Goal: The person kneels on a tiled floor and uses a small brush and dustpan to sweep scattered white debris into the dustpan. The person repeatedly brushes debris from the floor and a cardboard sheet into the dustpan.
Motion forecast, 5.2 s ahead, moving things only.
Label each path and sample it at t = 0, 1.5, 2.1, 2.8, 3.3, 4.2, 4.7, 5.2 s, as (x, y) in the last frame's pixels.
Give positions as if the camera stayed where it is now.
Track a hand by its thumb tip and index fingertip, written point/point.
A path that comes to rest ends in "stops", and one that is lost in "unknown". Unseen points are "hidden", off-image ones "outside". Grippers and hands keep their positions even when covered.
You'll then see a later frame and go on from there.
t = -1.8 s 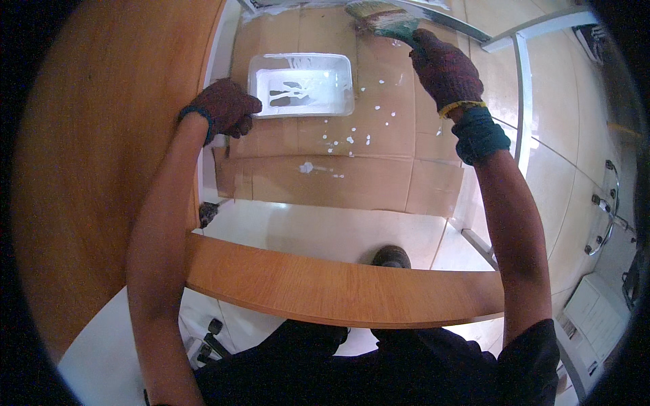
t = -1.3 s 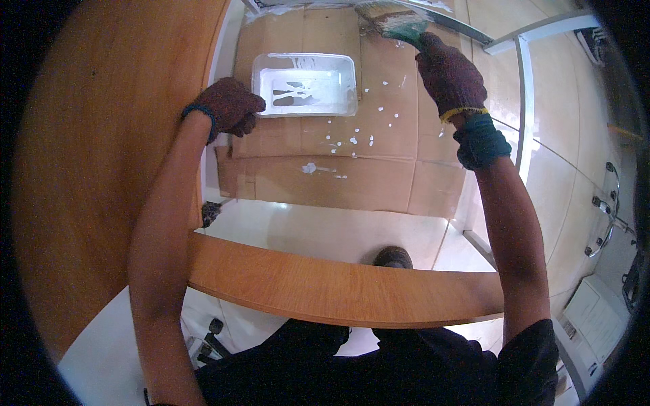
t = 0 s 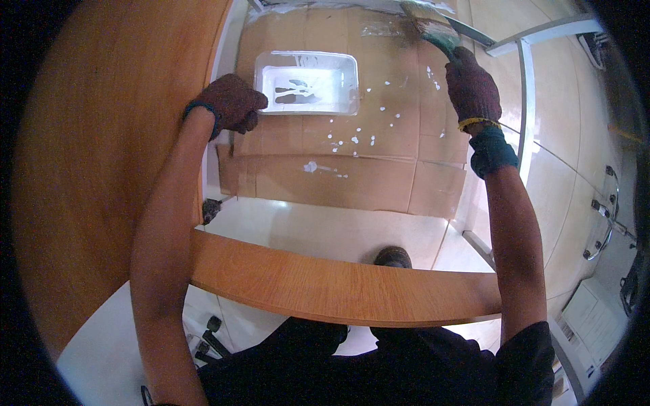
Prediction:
green-handled paintbrush: (439, 32) (482, 52) (452, 35) (419, 26) (432, 29) (335, 19) (340, 22) (390, 16)
right hand: (450, 65)/(455, 54) (473, 80)/(477, 82) (440, 51)/(439, 52) (407, 43)/(410, 44) (412, 46)/(413, 49) (342, 40)/(349, 28) (361, 39)/(366, 31) (410, 43)/(416, 35)

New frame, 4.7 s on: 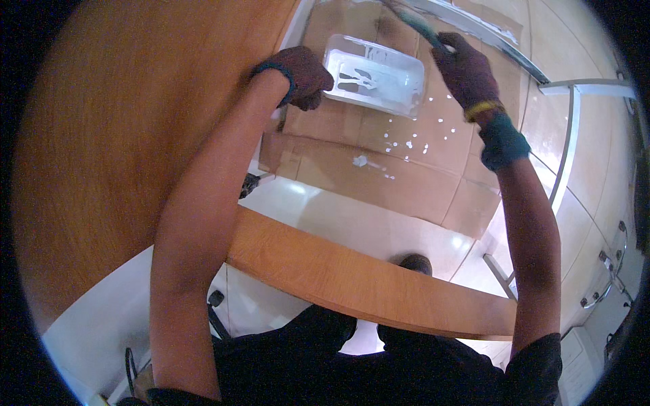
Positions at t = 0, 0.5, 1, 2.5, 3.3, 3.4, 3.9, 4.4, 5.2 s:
green-handled paintbrush: (416, 23) (466, 31) (432, 16) (418, 66) (444, 68) (444, 72) (454, 69) (447, 74) (444, 88)
clear plastic tray with white paint: (374, 76) (374, 78) (374, 75) (374, 58) (374, 56) (374, 56) (364, 54) (376, 44) (396, 61)
left hand: (322, 94)/(313, 96) (316, 94)/(309, 95) (312, 98)/(314, 92) (337, 47)/(322, 50) (331, 38)/(321, 43) (330, 37)/(321, 41) (316, 27)/(305, 23) outside outside
right hand: (434, 46)/(439, 39) (479, 63)/(485, 57) (452, 40)/(456, 35) (452, 81)/(451, 85) (486, 89)/(478, 93) (489, 94)/(480, 96) (499, 103)/(490, 98) (487, 107)/(480, 98) (483, 115)/(477, 112)

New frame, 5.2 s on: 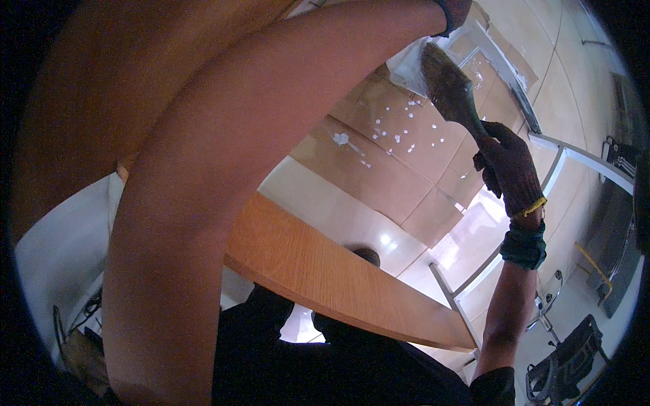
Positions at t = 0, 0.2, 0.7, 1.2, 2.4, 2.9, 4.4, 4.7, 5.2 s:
green-handled paintbrush: (456, 98) (466, 97) (454, 100) (475, 92) (444, 19) outside outside outside outside
clear plastic tray with white paint: (418, 56) (418, 48) (415, 40) (413, 42) (379, 53) (379, 47) stops
left hand: outside outside outside outside (336, 38)/(321, 26) (338, 37)/(327, 30) (336, 38)/(327, 33) (346, 37)/(333, 30) (347, 36)/(335, 30)
right hand: (484, 136)/(477, 131) (492, 139)/(483, 133) (487, 143)/(479, 136) (505, 140)/(498, 129) (476, 59)/(478, 40) (434, 22)/(433, 6) (428, 22)/(430, 10) (425, 22)/(427, 12) (427, 18)/(425, 6)

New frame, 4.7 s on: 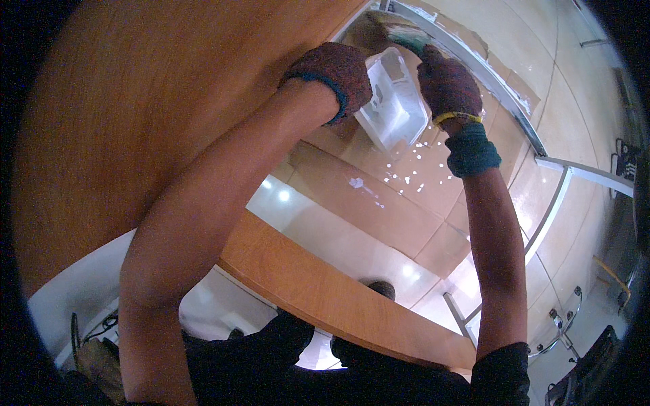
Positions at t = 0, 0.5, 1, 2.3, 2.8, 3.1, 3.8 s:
green-handled paintbrush: (406, 36) (404, 33) (406, 31) (401, 31) (403, 22) (401, 22) (416, 27)
left hand: (357, 91)/(345, 84) (358, 90)/(347, 83) (361, 87)/(351, 81) (361, 85)/(352, 78) (362, 86)/(354, 74) stops
right hand: (427, 66)/(429, 54) (429, 61)/(427, 49) (431, 49)/(426, 39) (422, 52)/(423, 42) (425, 39)/(424, 38) (416, 45)/(418, 34) (420, 73)/(422, 48)

